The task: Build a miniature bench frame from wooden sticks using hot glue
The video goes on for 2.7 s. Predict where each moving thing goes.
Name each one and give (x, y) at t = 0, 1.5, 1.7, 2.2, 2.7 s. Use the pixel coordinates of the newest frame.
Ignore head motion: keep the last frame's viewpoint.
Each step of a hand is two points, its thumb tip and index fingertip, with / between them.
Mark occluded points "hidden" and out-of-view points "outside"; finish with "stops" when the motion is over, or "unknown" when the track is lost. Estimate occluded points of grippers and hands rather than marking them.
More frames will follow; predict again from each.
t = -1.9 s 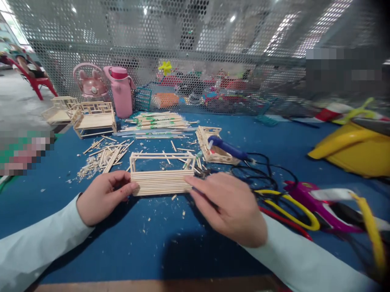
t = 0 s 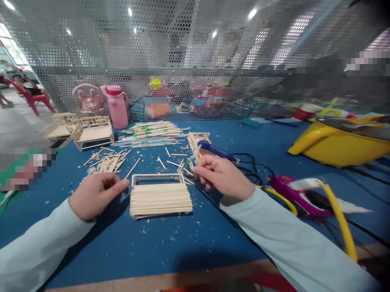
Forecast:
long thin wooden stick: (132, 169) (132, 169) (123, 166) (140, 153) (158, 167)
left hand: (128, 183)/(118, 191) (116, 185)/(120, 174) (111, 183)/(116, 171) (155, 169)/(153, 165) (125, 163)/(133, 163)
right hand: (194, 168)/(200, 171) (194, 163)/(195, 162) (195, 161)/(199, 167) (164, 178)/(161, 174) (185, 172)/(188, 179)

